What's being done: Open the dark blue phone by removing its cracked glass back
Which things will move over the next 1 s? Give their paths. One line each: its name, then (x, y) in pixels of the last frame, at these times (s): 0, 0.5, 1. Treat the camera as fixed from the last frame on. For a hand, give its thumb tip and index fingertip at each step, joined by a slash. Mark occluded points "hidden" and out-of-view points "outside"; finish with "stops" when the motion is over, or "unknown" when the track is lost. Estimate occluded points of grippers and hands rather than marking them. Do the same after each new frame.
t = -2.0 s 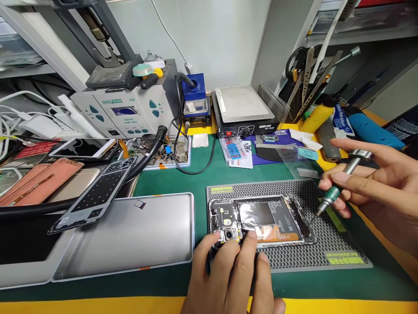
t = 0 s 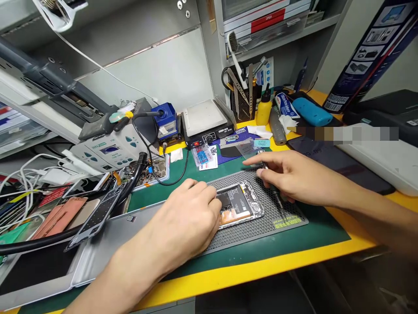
left hand: (218, 209)/(211, 220) (228, 205)/(219, 215) (220, 200)/(218, 208)
right hand: (256, 173)/(243, 164) (255, 171)/(244, 172) (247, 204)/(238, 176)

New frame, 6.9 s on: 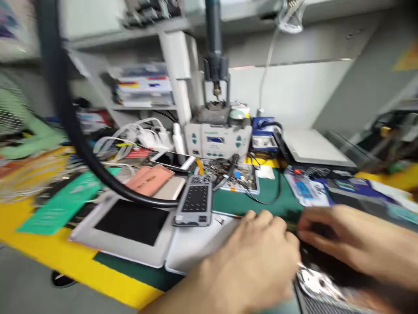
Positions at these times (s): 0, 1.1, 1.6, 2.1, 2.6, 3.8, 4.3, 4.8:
opened phone with exposed battery: (323, 281) (323, 281) (344, 293) (349, 290) (355, 289) (371, 283) (350, 285) (359, 295)
left hand: (286, 263)/(285, 257) (283, 259)/(293, 254) (306, 289)/(299, 250) (311, 294)/(294, 256) (308, 296)/(300, 253) (281, 265)/(304, 267) (276, 261)/(294, 266) (272, 262)/(283, 276)
right hand: (303, 238)/(305, 246) (329, 242)/(320, 246) (324, 238)/(329, 248) (320, 243)/(319, 246) (320, 236)/(316, 249) (322, 238)/(323, 241) (324, 275)/(351, 299) (310, 275)/(323, 286)

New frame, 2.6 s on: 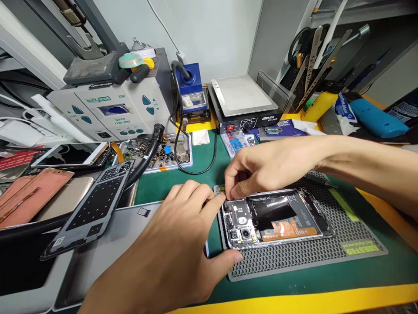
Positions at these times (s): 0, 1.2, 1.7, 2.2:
opened phone with exposed battery: (276, 218) (279, 217) (262, 227) (266, 235)
left hand: (231, 250)/(226, 213) (203, 236)/(227, 226) (199, 233)/(220, 227) (196, 236)/(209, 242)
right hand: (239, 191)/(235, 205) (244, 191)/(247, 192) (240, 229)/(261, 241) (226, 236)/(241, 238)

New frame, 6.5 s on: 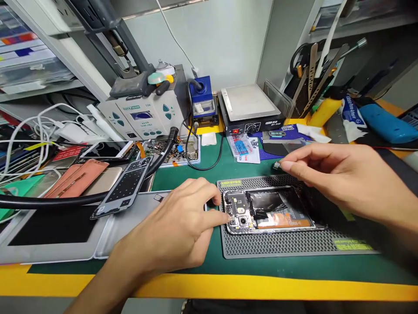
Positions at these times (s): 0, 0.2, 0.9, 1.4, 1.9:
right hand: (284, 164)/(285, 170) (284, 165)/(285, 171) (284, 185)/(277, 179) (280, 212)/(267, 191) (278, 200)/(272, 201)

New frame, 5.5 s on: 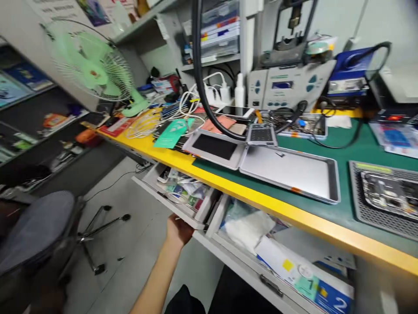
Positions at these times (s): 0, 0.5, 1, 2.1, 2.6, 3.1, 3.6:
grey drawer of cables and packets: (180, 192) (174, 196) (183, 203) stops
left hand: (184, 204)/(189, 203) (165, 219)/(167, 219) (272, 249)/(275, 245) outside outside outside outside

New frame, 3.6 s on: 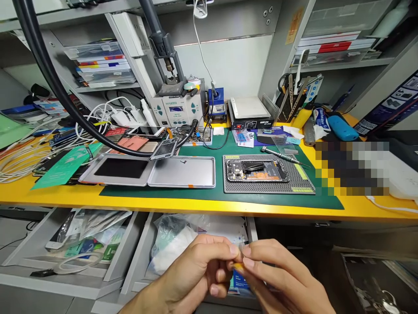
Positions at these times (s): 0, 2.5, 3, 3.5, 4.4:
grey drawer of cables and packets: (78, 249) (78, 249) hidden hidden (87, 212)
grey drawer of wipes and bags: (193, 253) (193, 253) hidden hidden (201, 218)
right hand: (248, 270)/(241, 268) (266, 178)/(255, 154) unknown

